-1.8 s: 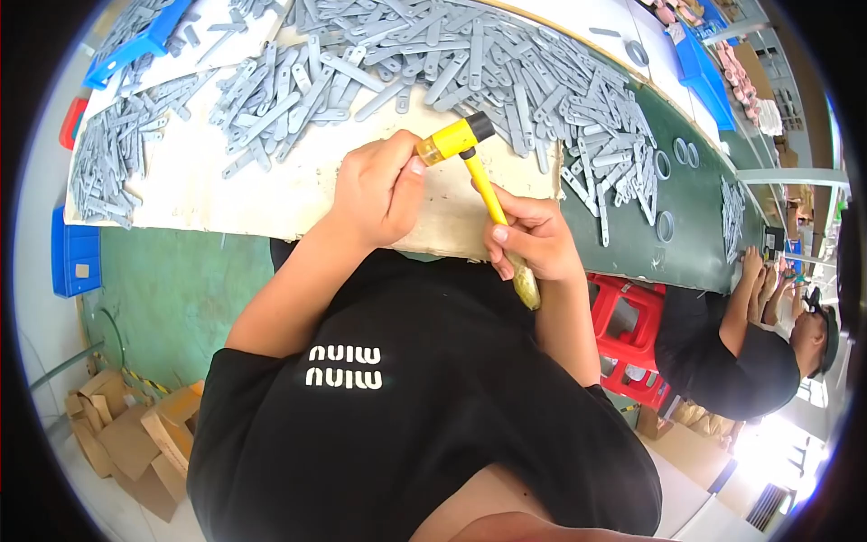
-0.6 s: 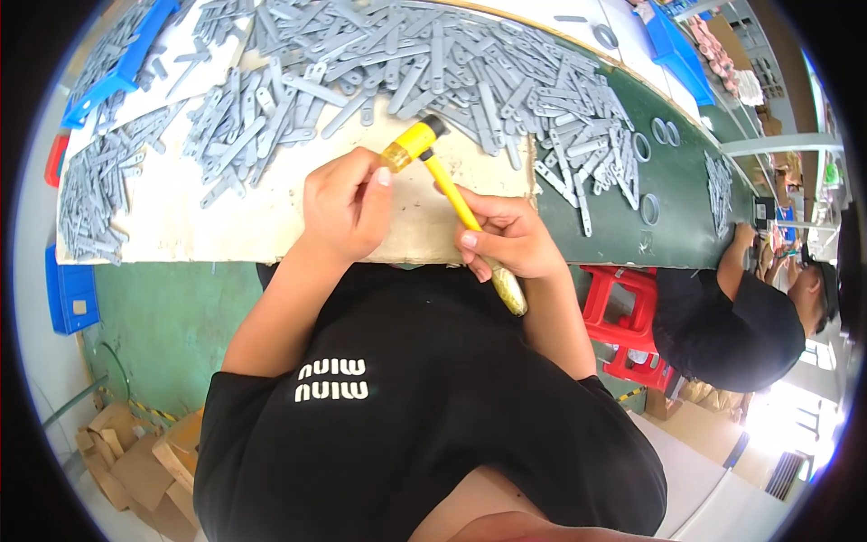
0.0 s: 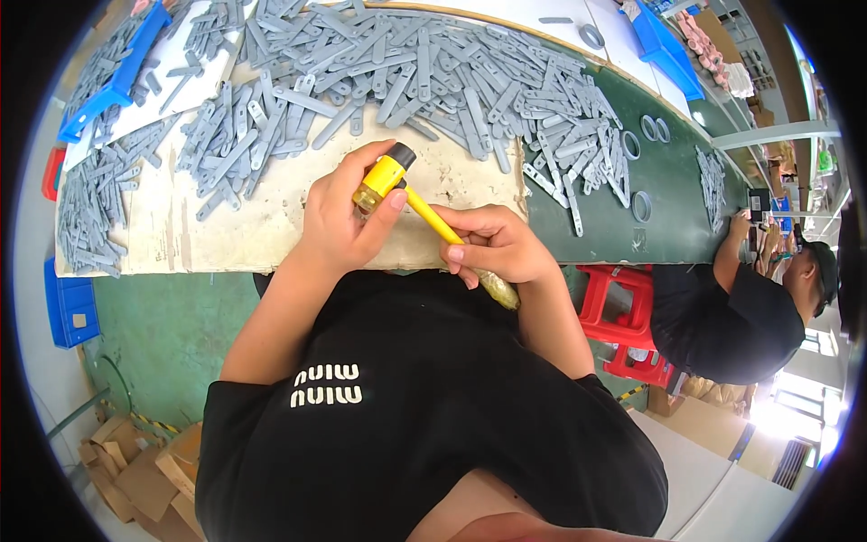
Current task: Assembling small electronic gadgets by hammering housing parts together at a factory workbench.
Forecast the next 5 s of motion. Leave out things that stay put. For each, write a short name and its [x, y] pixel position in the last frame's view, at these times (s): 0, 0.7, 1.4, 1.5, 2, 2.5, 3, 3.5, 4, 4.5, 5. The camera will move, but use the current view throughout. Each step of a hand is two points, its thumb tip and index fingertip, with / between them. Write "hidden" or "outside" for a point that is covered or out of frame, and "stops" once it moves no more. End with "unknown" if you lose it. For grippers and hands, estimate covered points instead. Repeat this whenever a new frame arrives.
yellow mallet with black tip: [433, 220] [428, 211] [497, 170] [460, 175] [494, 232] [610, 287] [588, 278] [680, 202] [691, 178] [568, 190] [520, 178]
pink handheld fan housing: hidden hidden hidden hidden hidden hidden [709, 205] [709, 205] [689, 181] [534, 250] [347, 226]
left hand: [401, 191]/[387, 140] [378, 177]/[340, 127] [394, 182]/[352, 124] [393, 183]/[351, 125] [394, 184]/[352, 121] [403, 190]/[377, 130] [400, 192]/[390, 142] [377, 190]/[355, 135] [380, 184]/[370, 140] [433, 250]/[435, 188] [342, 248]/[327, 185]
right hand: [449, 254]/[419, 212] [447, 247]/[415, 215] [495, 196]/[472, 151] [469, 213]/[451, 164] [497, 281]/[471, 227] [579, 325]/[554, 282] [538, 280]/[538, 296] [676, 217]/[696, 207] [685, 184]/[691, 194] [547, 238]/[535, 241] [485, 198]/[461, 191]

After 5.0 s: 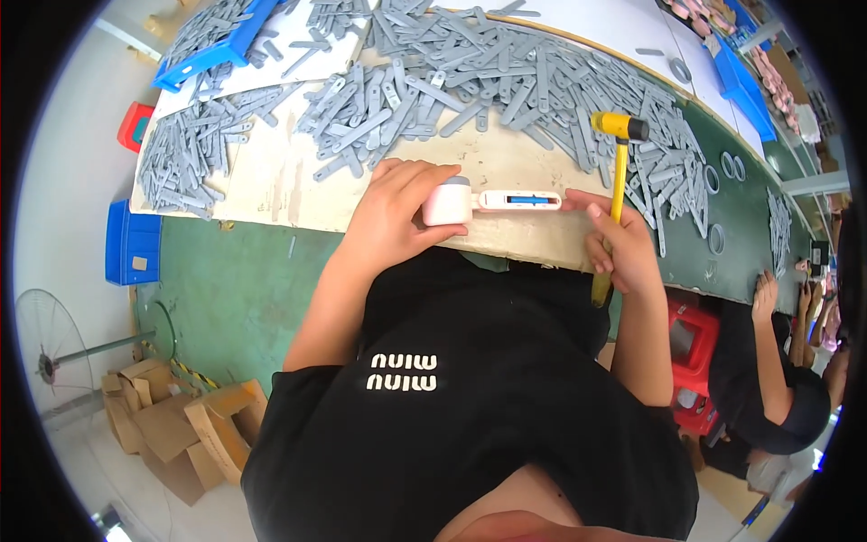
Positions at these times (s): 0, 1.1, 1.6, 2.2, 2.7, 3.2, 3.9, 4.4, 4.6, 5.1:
yellow mallet with black tip: [619, 194] [613, 204] [605, 186] [571, 186] [556, 189] [637, 259] [576, 260] [607, 276] [590, 247] [573, 210]
pink handheld fan housing: [485, 202] [514, 215] [498, 209] [508, 211] [498, 204] [502, 204] [502, 206] [531, 177] [532, 171] [524, 174]
gray plastic cover strip: hidden [526, 217] [519, 202] [518, 206] [522, 205] [530, 207] [525, 208] [505, 186] [505, 177] [503, 179]
left hand: [454, 231]/[454, 170] [480, 227]/[500, 206] [501, 216]/[499, 183] [498, 217]/[496, 204] [512, 216]/[518, 205] [502, 211]/[512, 209] [507, 216]/[515, 203] [476, 219]/[496, 199] [478, 203]/[486, 181] [475, 201]/[485, 184]
right hand: [588, 207]/[567, 199] [570, 215]/[553, 182] [553, 196]/[549, 193] [544, 205]/[544, 193] [541, 208]/[544, 203] [617, 285]/[633, 238] [582, 295]/[587, 247] [596, 298]/[609, 254] [588, 280]/[594, 231] [584, 247]/[587, 200]

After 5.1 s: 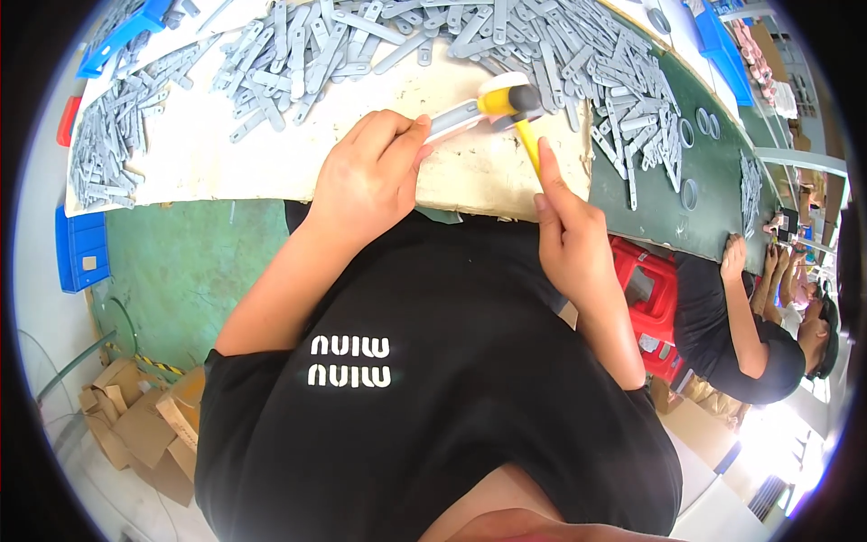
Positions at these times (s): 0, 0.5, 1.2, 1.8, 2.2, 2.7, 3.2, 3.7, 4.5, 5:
yellow mallet with black tip: [534, 154] [568, 150] [561, 166] [599, 154] [502, 172] [529, 162] [566, 145] [578, 153] [577, 144] [563, 132]
gray plastic cover strip: [448, 119] [449, 123] [449, 123] [450, 124] [432, 139] [439, 127] outside hidden hidden hidden
left hand: [415, 147]/[426, 126] [417, 149]/[427, 126] [421, 149]/[427, 124] [419, 152]/[427, 127] [426, 152]/[425, 129] [417, 157]/[426, 132] outside outside [388, 145]/[370, 149] [415, 131]/[375, 142]
right hand: [547, 198]/[551, 144] [559, 192]/[568, 136] [550, 207]/[560, 151] [573, 196]/[598, 140] [519, 209]/[513, 154] [537, 194]/[544, 141] [558, 175]/[568, 126] [567, 181]/[578, 132] [563, 174]/[577, 121] [549, 165]/[563, 110]

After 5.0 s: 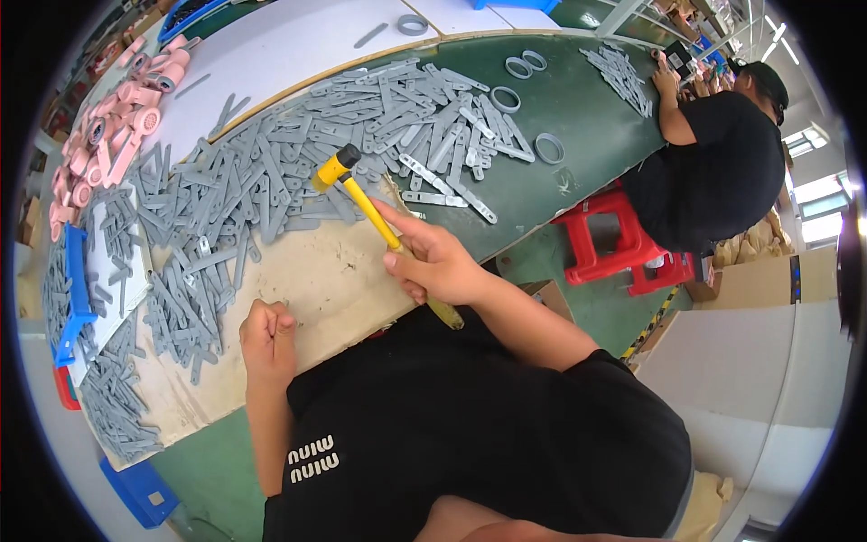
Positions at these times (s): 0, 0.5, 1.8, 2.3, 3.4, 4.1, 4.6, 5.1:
yellow mallet with black tip: [379, 224] [389, 216] [332, 303] [336, 307] [346, 264] [346, 284] [347, 287] [472, 186]
left hand: [286, 309]/[271, 332] [295, 304]/[276, 326] [302, 308]/[290, 314] [303, 314]/[300, 310] [298, 299]/[282, 321] [308, 298]/[288, 318] [285, 293]/[278, 278] [295, 299]/[286, 281]
right hand: [385, 261]/[370, 202] [395, 244]/[378, 193] [379, 310]/[327, 297] [382, 314]/[335, 299] [375, 290]/[337, 255] [387, 301]/[339, 271] [389, 304]/[341, 277] [472, 231]/[476, 209]

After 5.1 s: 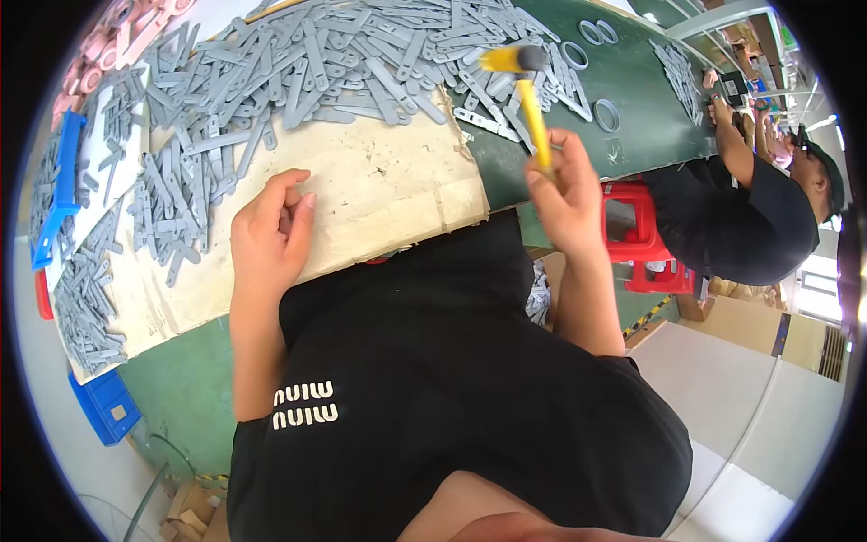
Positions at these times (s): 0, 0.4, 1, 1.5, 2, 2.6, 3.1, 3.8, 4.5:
yellow mallet with black tip: [536, 125] [574, 132] [445, 139] [495, 76] [515, 72] [546, 65] [464, 116] [443, 120] [446, 118]
gray plastic cover strip: [519, 127] [543, 135] [267, 234] [163, 269] hidden hidden hidden hidden hidden
left hand: [309, 197]/[304, 175] [315, 199]/[313, 195] [236, 253]/[234, 245] [163, 255]/[153, 241] [163, 256]/[151, 245] [163, 258]/[153, 246] [168, 256]/[137, 248] [189, 240]/[129, 227] unknown
right hand: [524, 170]/[534, 149] [546, 156]/[554, 160] [449, 169]/[460, 154] [493, 98]/[509, 94] [518, 88]/[535, 87] [551, 86]/[567, 82] [450, 154]/[418, 138] [438, 158]/[405, 151] [442, 143]/[408, 148]

